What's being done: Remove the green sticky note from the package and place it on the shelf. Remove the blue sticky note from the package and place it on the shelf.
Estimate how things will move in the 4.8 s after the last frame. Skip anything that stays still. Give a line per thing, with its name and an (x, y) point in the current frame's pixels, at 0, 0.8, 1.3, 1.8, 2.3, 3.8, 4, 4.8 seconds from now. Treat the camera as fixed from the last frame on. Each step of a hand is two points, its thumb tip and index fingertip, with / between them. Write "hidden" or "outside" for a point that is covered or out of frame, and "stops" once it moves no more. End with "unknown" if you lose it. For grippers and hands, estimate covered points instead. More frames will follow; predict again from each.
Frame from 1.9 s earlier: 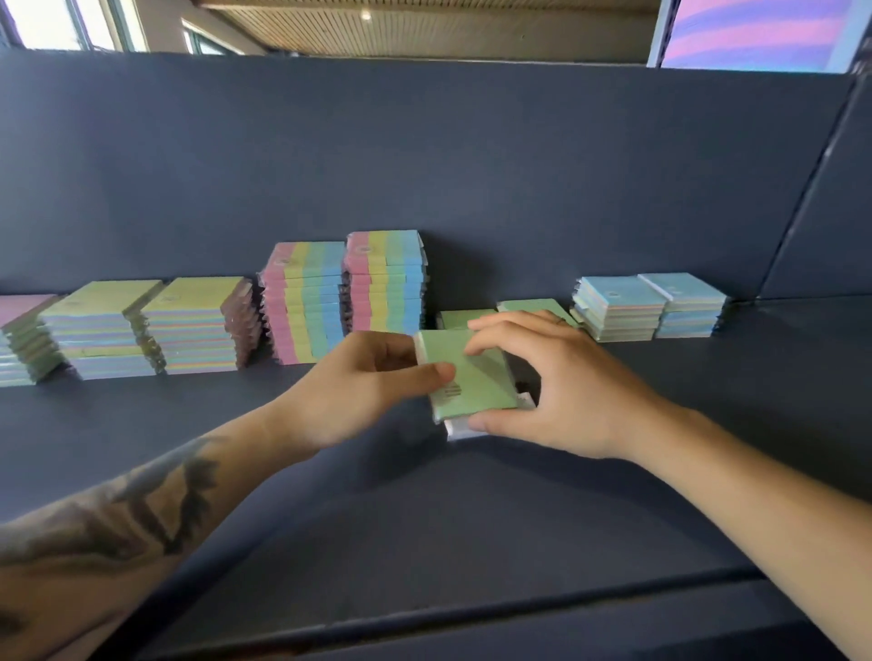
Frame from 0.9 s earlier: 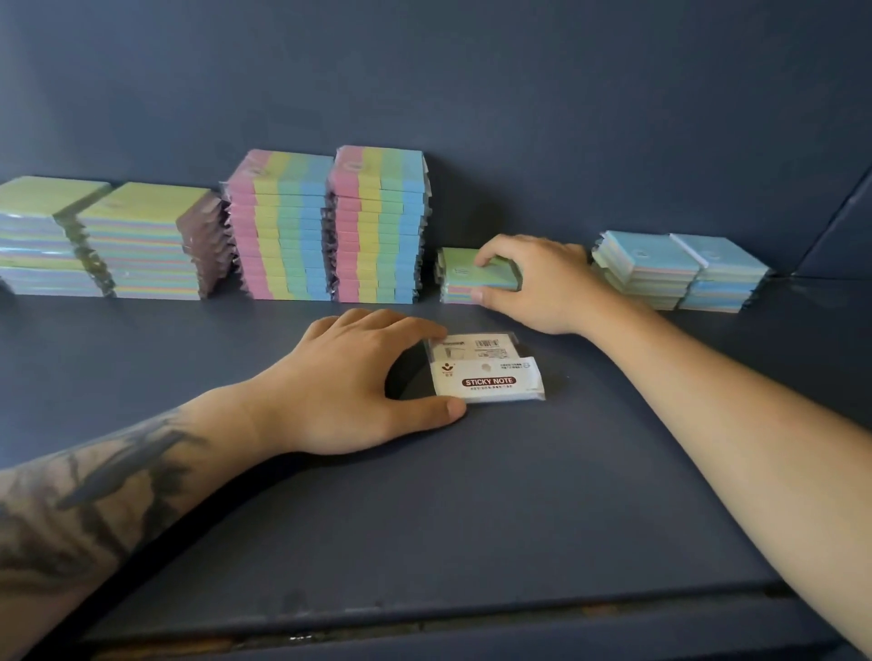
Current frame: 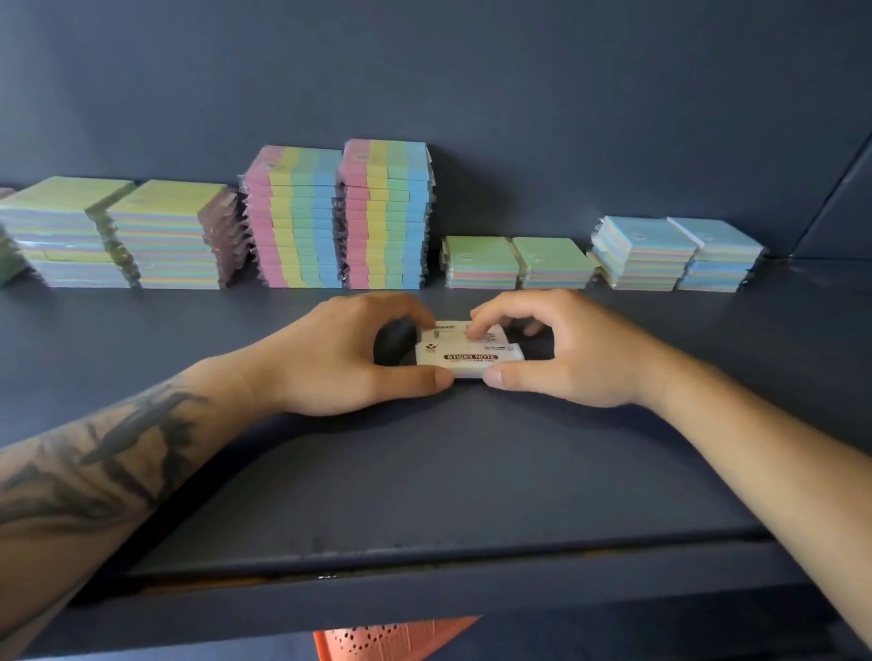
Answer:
blue sticky note pack: (467, 349) (450, 300) (458, 306) (540, 304) (751, 244) (711, 225) stops
left hand: (452, 376)/(436, 338) (425, 296)/(407, 339) (442, 303)/(435, 331) (466, 375)/(458, 341) (725, 347)/(645, 323) (736, 348)/(679, 316) (825, 404)/(726, 341) outside
right hand: (488, 375)/(471, 343) (458, 350)/(480, 271) (459, 353)/(475, 291) (540, 345)/(541, 279) (747, 278)/(744, 230) (784, 269)/(781, 202) (819, 368)/(785, 322) outside

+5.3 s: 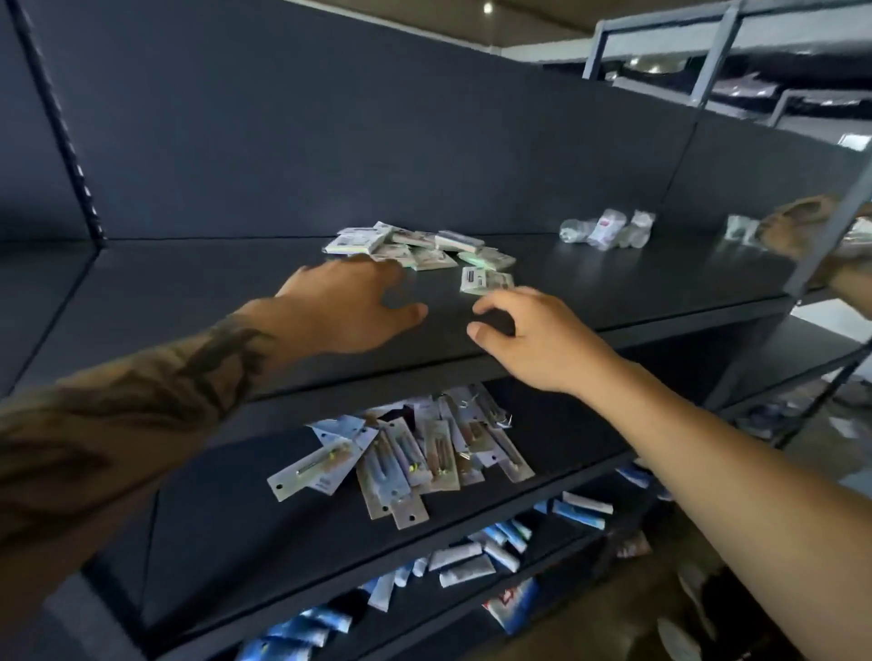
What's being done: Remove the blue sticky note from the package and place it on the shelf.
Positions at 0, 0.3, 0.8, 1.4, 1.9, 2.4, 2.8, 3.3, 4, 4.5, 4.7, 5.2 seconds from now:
blue sticky note pack: (357, 241) (364, 241) (373, 242) (369, 315) (318, 390) outside hidden hidden outside outside outside outside
green sticky note pack: (486, 281) (480, 274) (478, 279) (453, 302) (409, 334) outside hidden hidden outside outside stops
left hand: (430, 303)/(411, 273) (414, 257)/(394, 236) (387, 246)/(378, 232) (383, 328)/(371, 299) (361, 407)/(316, 386) outside unknown
right hand: (470, 325)/(473, 311) (462, 286)/(469, 271) (467, 291)/(457, 278) (437, 316)/(420, 302) (390, 358)/(363, 336) outside unknown

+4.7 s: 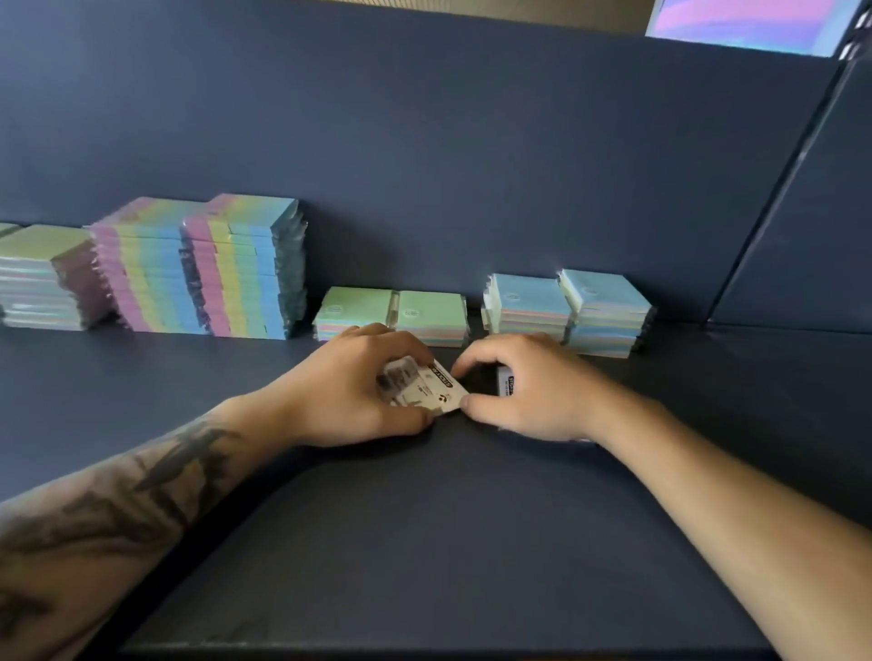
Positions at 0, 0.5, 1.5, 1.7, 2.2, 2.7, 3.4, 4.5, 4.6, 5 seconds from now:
blue sticky note pack: (424, 386) (443, 357) (440, 360) (470, 342) (547, 283) (529, 287) stops
green sticky note pack: (525, 395) (525, 395) (525, 395) (525, 395) (525, 395) (525, 395) (551, 409) (528, 414) (527, 417) (483, 432)
left hand: (430, 416)/(436, 366) (432, 347)/(426, 374) (417, 339)/(418, 346) (442, 329)/(448, 334) (498, 429)/(477, 376) (497, 431)/(478, 378) (526, 440)/(548, 385) (518, 385)/(512, 382) (521, 394)/(509, 394) (457, 416)/(434, 431)
right hand: (458, 402)/(449, 380) (457, 365)/(455, 360) (446, 357)/(460, 325) (457, 406)/(467, 335) (542, 319)/(543, 281) (533, 313)/(523, 282) (556, 446)/(541, 398) (525, 470)/(535, 381) (524, 479)/(531, 384) (472, 503)/(476, 410)

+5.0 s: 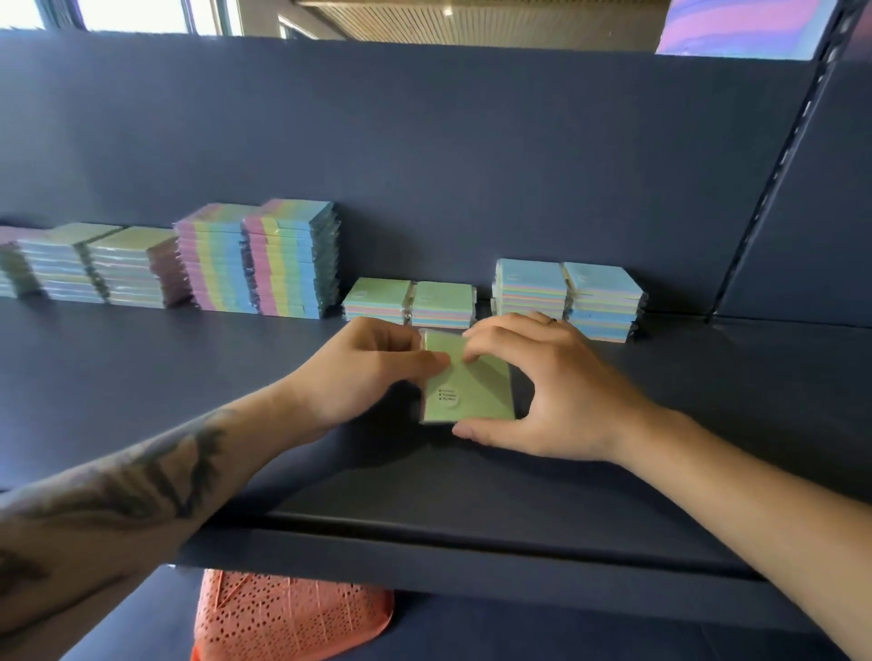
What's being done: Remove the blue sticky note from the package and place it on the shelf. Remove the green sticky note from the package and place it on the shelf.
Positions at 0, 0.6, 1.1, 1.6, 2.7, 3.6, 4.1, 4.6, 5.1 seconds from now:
green sticky note pack: (467, 377) (384, 291) stops
left hand: (447, 364)/(432, 382) (298, 354)/(314, 334) (300, 354)/(317, 333) (307, 356)/(319, 335) unknown
right hand: (455, 432)/(464, 362) (365, 308)/(375, 281) (370, 301)/(373, 279) (369, 307)/(381, 269) outside outside outside outside outside

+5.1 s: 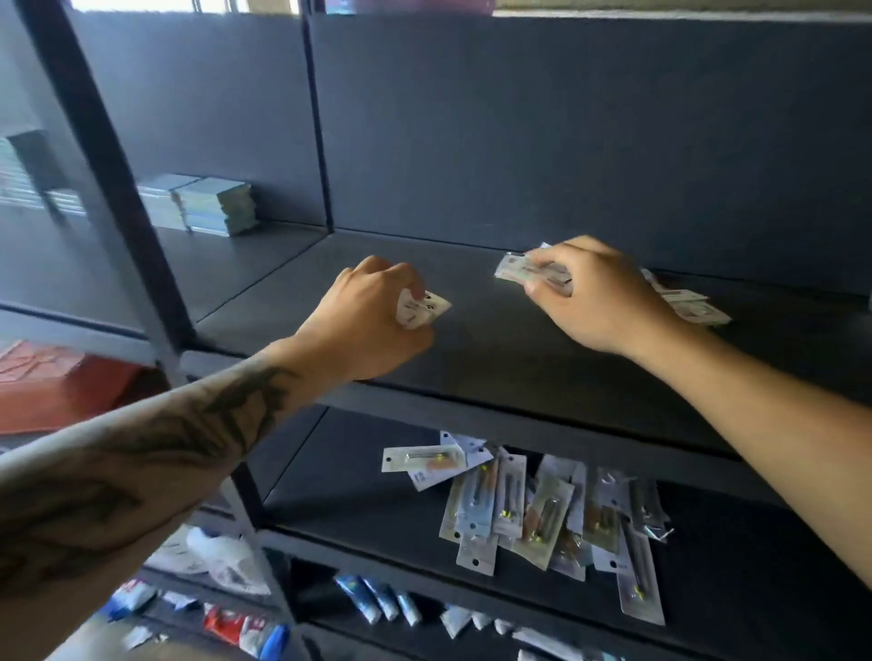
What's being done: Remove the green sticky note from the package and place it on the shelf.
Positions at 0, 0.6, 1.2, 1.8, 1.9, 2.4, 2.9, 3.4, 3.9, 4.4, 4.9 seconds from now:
green sticky note pack: (422, 308) outside outside outside outside outside outside outside (6, 180) outside outside
green sticky note pack: (534, 271) outside outside outside outside (40, 236) outside stops
left hand: (427, 330)/(422, 294) outside outside outside outside (15, 244)/(35, 231) outside/(46, 220) outside/(22, 226) (6, 198)/(46, 199) outside/(31, 192) (12, 198)/(10, 207)
right hand: (530, 285)/(531, 265) (15, 452)/(43, 402) outside outside outside (77, 263)/(93, 247) (58, 226)/(71, 222) (3, 225)/(27, 222) (32, 212)/(62, 207) (13, 197)/(42, 188) (0, 228)/(17, 194)

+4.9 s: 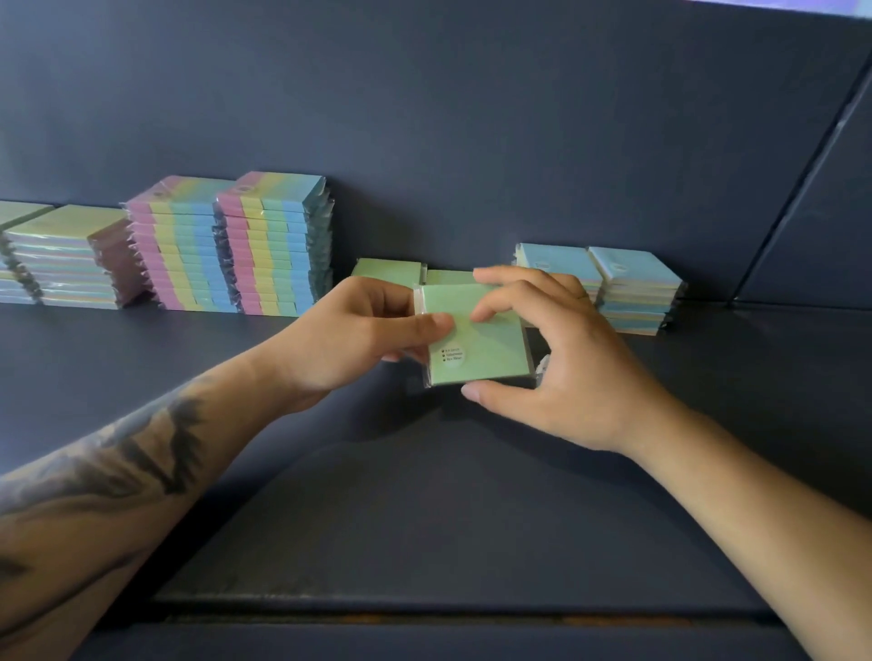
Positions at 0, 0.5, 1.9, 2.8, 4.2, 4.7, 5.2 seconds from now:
green sticky note pack: (476, 333) (470, 296) (466, 286) (466, 286) hidden hidden hidden
green sticky note pack: (578, 402) (578, 402) (607, 409) (533, 364) (476, 280) (458, 276) (458, 272)
left hand: (444, 329)/(448, 347) (447, 398)/(434, 344) (499, 405)/(488, 381) (484, 367)/(472, 369) (447, 381)/(456, 350) (461, 394)/(453, 347) (463, 394)/(455, 346)
right hand: (465, 395)/(474, 323) (460, 332)/(465, 273) (572, 433)/(553, 380) (557, 311)/(523, 333) (460, 308)/(476, 267) (452, 290)/(456, 269) (477, 336)/(476, 298)

